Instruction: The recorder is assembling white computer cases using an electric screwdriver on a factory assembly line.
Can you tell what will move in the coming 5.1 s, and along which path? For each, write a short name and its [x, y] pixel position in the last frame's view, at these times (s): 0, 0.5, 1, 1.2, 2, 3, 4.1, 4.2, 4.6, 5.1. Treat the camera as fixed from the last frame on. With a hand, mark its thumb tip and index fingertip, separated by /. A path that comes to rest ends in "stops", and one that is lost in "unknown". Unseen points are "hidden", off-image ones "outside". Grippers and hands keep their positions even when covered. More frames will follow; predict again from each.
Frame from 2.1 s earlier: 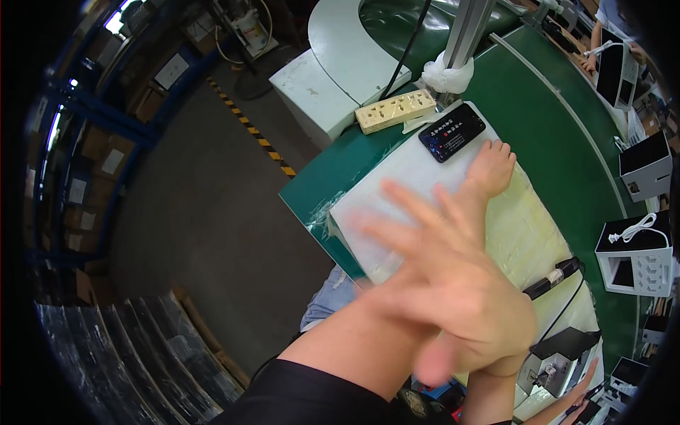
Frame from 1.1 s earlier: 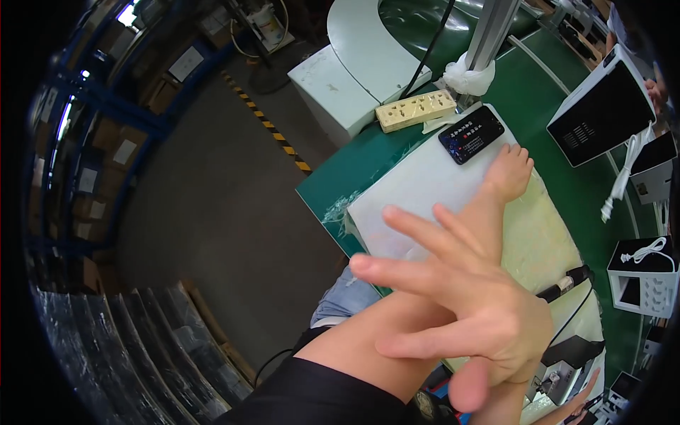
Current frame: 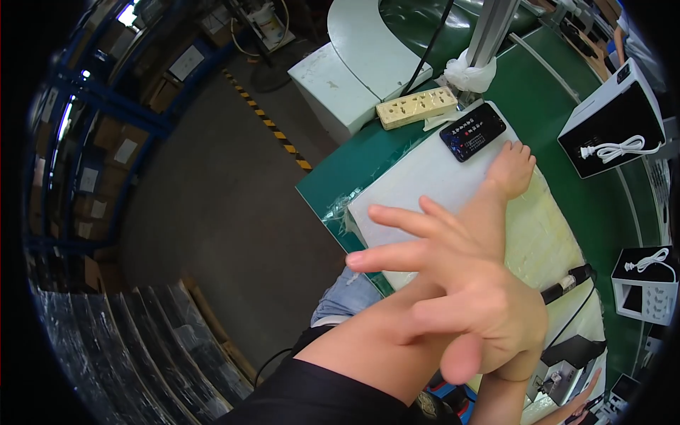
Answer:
right hand: [431, 395]/[419, 312] [447, 402]/[412, 312] [443, 392]/[408, 312] [478, 390]/[413, 308] [458, 357]/[429, 289] [420, 384]/[422, 305] [410, 340]/[409, 295] [409, 327]/[405, 297] [400, 319]/[397, 304] [417, 294]/[426, 278]

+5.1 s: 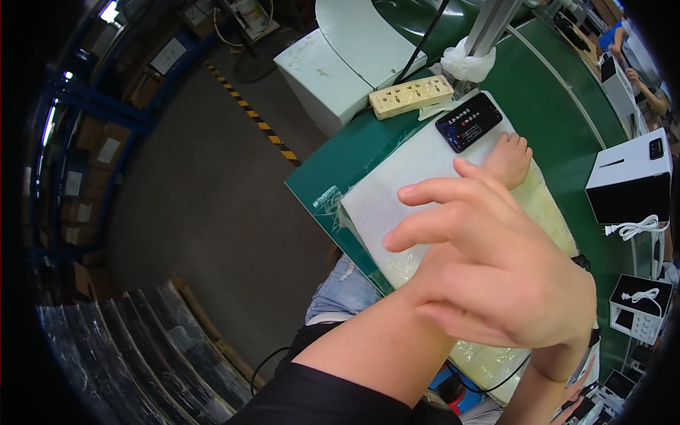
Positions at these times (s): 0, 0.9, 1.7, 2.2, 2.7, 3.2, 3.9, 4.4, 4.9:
left hand: [520, 163]/[518, 158] [512, 163]/[509, 158] [493, 146]/[496, 138] [492, 141]/[498, 136] [521, 163]/[525, 161] [523, 158]/[524, 153] [528, 159]/[526, 159] stops
right hand: [434, 304]/[446, 288] [530, 223]/[531, 230] [529, 196]/[530, 193] [518, 227]/[525, 207] [550, 225]/[555, 216] [464, 318]/[460, 309] [325, 237]/[367, 195] [376, 195]/[444, 156] [255, 370]/[213, 337]

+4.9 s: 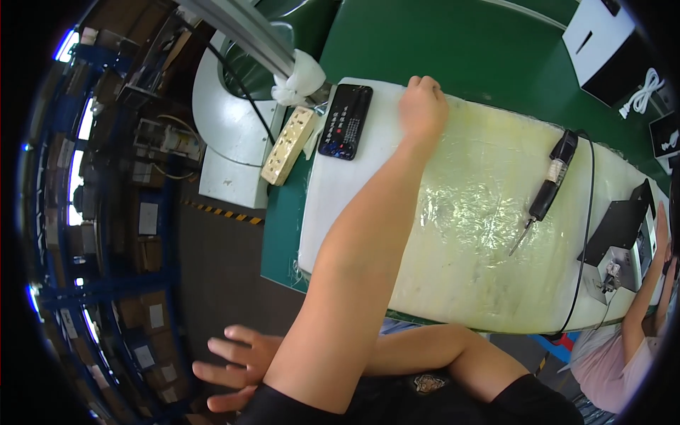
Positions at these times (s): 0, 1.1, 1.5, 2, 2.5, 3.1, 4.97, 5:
left hand: [435, 90]/[436, 89] [424, 91]/[429, 91] [424, 90]/[428, 89] [423, 87]/[428, 86] [413, 88]/[418, 85] [432, 114]/[444, 104] [457, 128]/[467, 122] [456, 128]/[467, 122]
right hand: [255, 416]/[207, 400] [230, 305]/[203, 280] [264, 341]/[244, 329] [548, 170]/[551, 168] [550, 144]/[563, 154] [547, 141]/[559, 151] [545, 146]/[566, 144] [545, 146]/[565, 144]

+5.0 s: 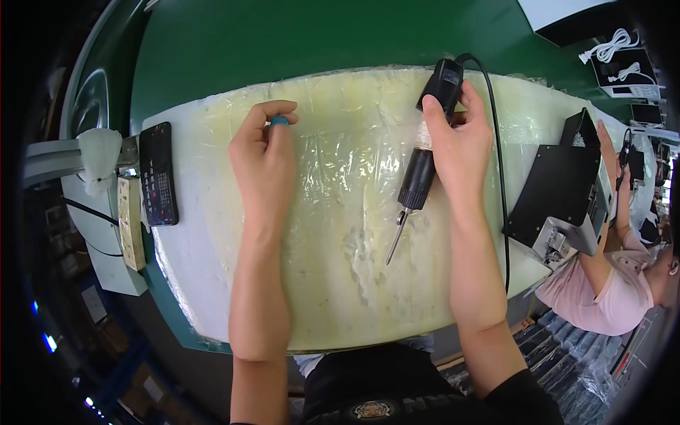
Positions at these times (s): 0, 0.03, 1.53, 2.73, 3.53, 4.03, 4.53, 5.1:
black electric screwdriver: [428, 138] [428, 138] [384, 152] [368, 143] [372, 134] [443, 121] [455, 117] [475, 123]
left hand: [277, 126]/[292, 109] [277, 126]/[292, 110] [279, 125]/[295, 109] [372, 172]/[366, 116] [336, 129]/[336, 107] unknown
right hand: [426, 101]/[462, 86] [426, 101]/[460, 87] [394, 110]/[397, 92] [394, 109]/[386, 81] [389, 104]/[395, 104] [476, 85]/[431, 84] [493, 89]/[456, 76] [519, 90]/[485, 77]

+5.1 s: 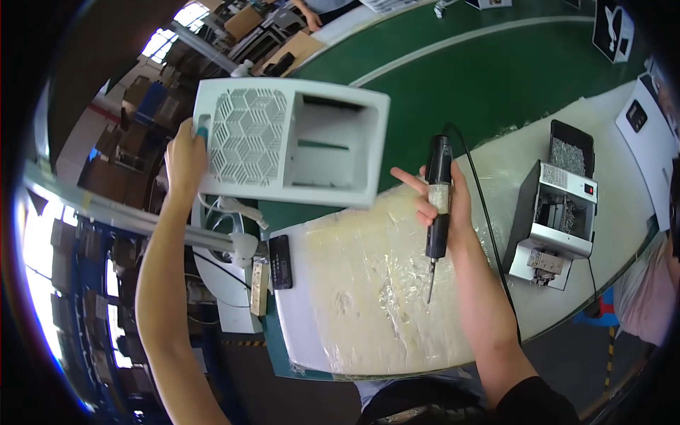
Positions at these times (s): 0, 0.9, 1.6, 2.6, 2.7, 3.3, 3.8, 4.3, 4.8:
black electric screwdriver: [439, 200] [476, 325] [599, 300] outside outside [616, 347] [569, 299] outside [253, 423]
white case with black ribbed sides: [289, 142] [324, 296] [350, 320] [347, 322] [347, 323] [348, 321] [350, 313] [348, 319] [340, 325]
left hand: [197, 134]/[195, 121] [281, 344]/[266, 338] [257, 386]/[239, 372] [434, 357]/[422, 317] [437, 358]/[423, 316] [428, 353]/[416, 312] [353, 366]/[338, 336] [342, 371]/[315, 344] [345, 372]/[320, 345]
right hand: [459, 162]/[426, 171] [513, 279]/[460, 296] [610, 330]/[633, 252] unknown

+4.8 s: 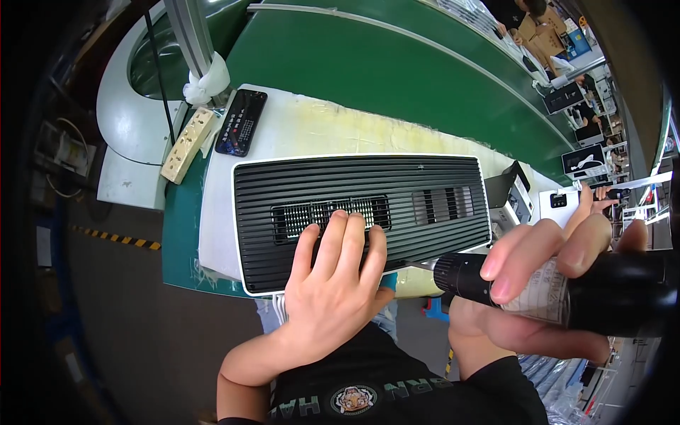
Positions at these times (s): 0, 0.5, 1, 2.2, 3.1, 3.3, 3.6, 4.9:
black electric screwdriver: [547, 290] [600, 279] [544, 253] [197, 392] [461, 270] [455, 272] [483, 281] [553, 249]
white case with black ribbed sides: [361, 221] [368, 215] [367, 207] [295, 203] [352, 211] [346, 208] [325, 231] [407, 261]
left hand: [371, 280]/[374, 235] [361, 274]/[367, 230] [355, 267]/[351, 228] [294, 279]/[248, 215] [247, 226]/[254, 214] [223, 223]/[227, 203] [181, 249]/[190, 239] [483, 227]/[488, 212]
right hand: [590, 378]/[639, 204] [631, 308]/[628, 253] [564, 253]/[566, 244] unknown

